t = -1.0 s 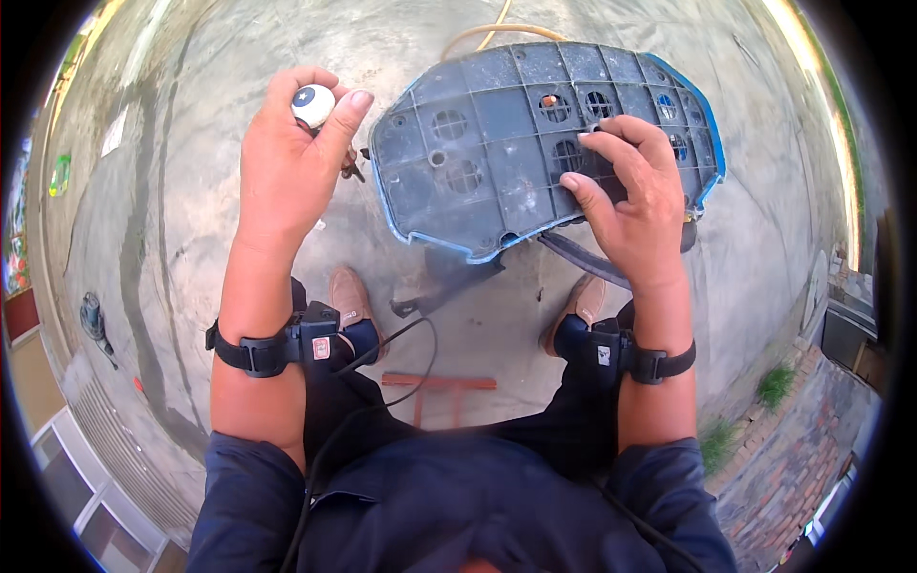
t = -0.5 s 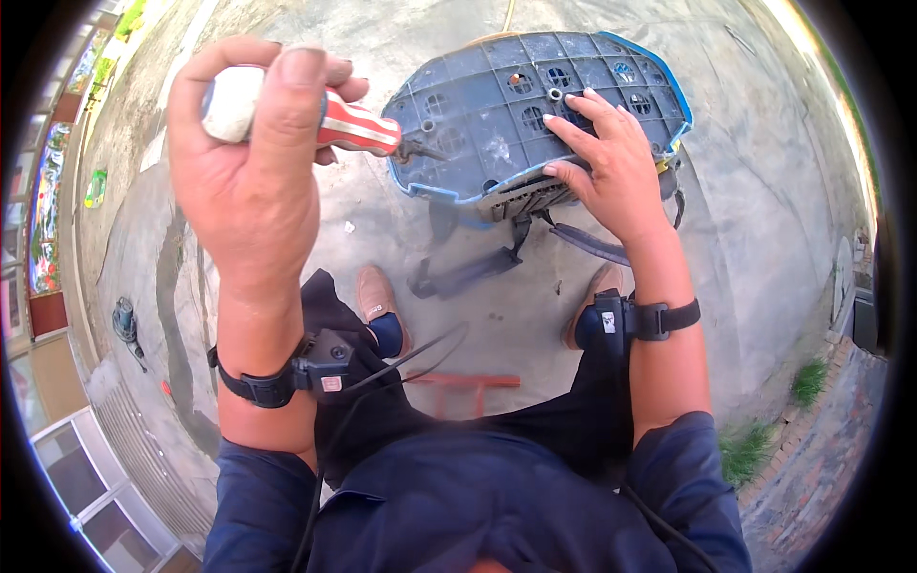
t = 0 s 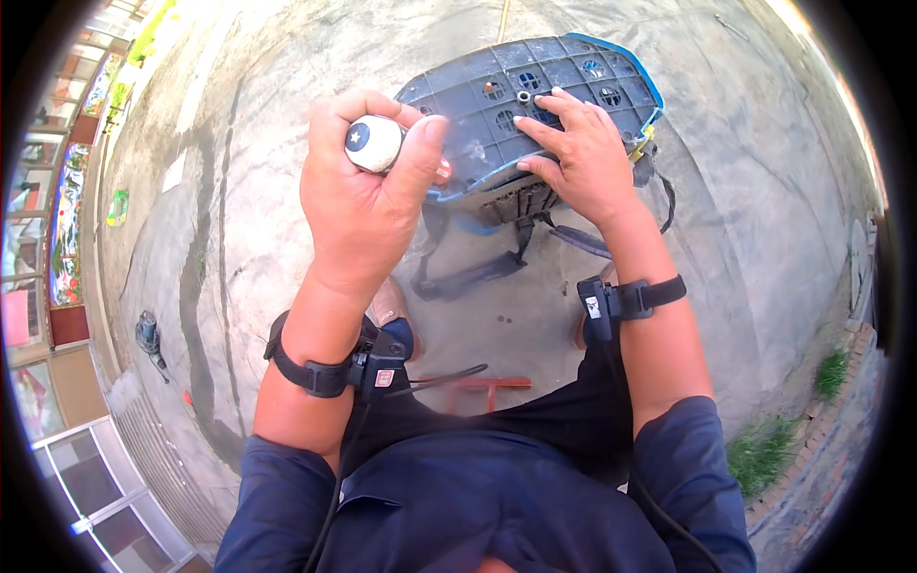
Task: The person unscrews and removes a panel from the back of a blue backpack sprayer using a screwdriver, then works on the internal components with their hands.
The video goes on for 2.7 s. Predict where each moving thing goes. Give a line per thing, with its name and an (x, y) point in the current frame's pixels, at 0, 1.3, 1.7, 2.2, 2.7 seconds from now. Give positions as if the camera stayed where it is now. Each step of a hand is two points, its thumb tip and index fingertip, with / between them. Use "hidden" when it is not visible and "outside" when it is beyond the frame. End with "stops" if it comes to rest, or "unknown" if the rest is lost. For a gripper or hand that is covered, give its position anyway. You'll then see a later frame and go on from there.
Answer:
red and white handled screwdriver: (394, 150) (495, 234) (495, 221) (368, 159) (339, 165)
left hand: (440, 126)/(395, 111) (524, 309)/(532, 304) (524, 305)/(536, 304) (393, 167)/(386, 136) (382, 152)/(391, 132)
right hand: (526, 161)/(522, 122) (520, 151)/(530, 117) (522, 144)/(532, 117) stops

